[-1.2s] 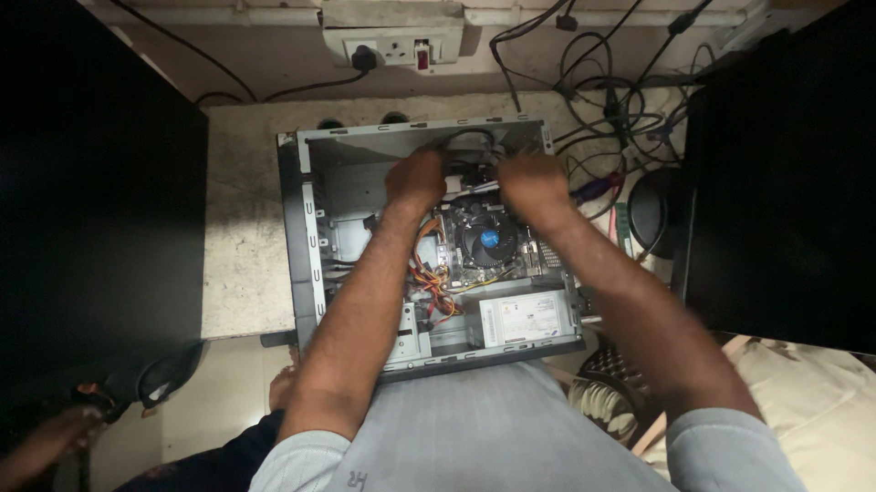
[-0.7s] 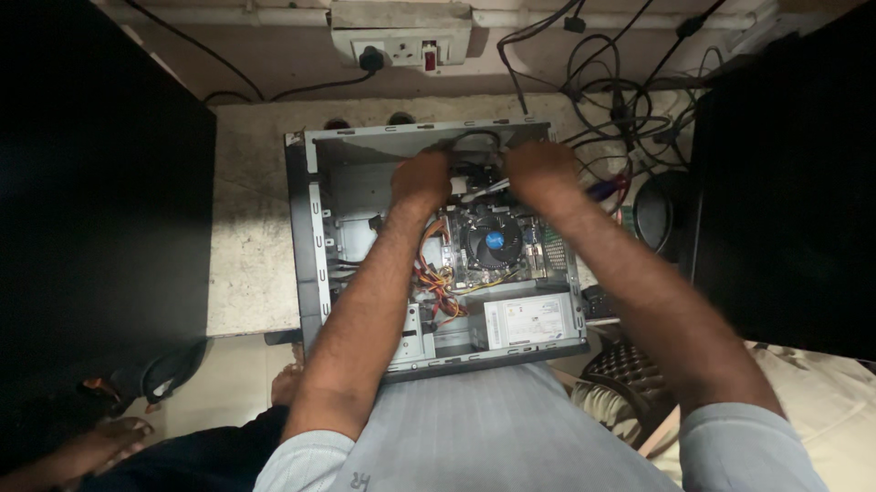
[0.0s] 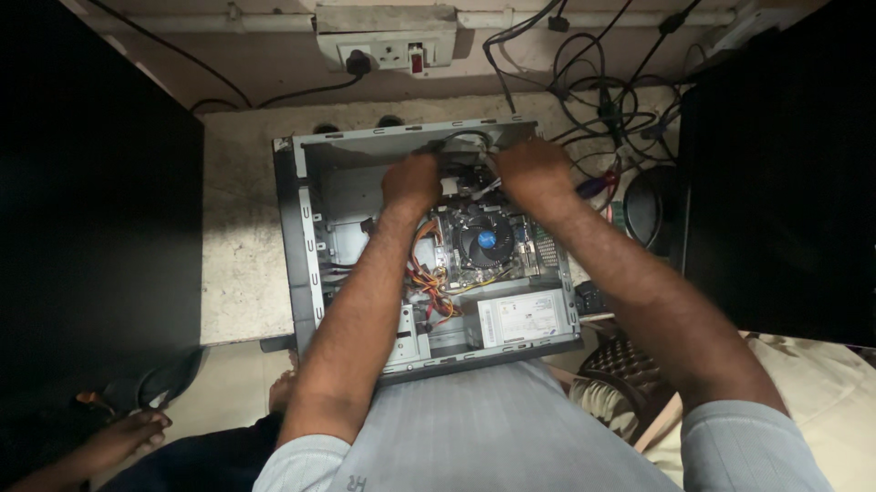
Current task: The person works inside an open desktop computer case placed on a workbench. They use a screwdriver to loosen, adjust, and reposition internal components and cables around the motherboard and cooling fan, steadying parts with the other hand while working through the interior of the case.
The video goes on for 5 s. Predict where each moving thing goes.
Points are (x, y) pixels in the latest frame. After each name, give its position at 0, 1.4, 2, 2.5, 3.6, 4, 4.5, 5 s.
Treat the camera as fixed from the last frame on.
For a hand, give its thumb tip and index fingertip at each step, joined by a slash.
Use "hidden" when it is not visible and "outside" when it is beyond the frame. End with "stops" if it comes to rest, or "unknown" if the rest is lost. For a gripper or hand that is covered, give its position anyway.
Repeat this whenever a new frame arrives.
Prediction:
screwdriver: (489, 189) (499, 194) (508, 200) (506, 188) (497, 174) (496, 172) (502, 175) (489, 179)
right hand: (500, 165)/(515, 168) (528, 198)/(529, 199) (529, 222)/(529, 224) (533, 201)/(533, 201) (519, 161)/(519, 153) (517, 158)/(516, 152) (519, 153)/(520, 150) (509, 157)/(512, 153)

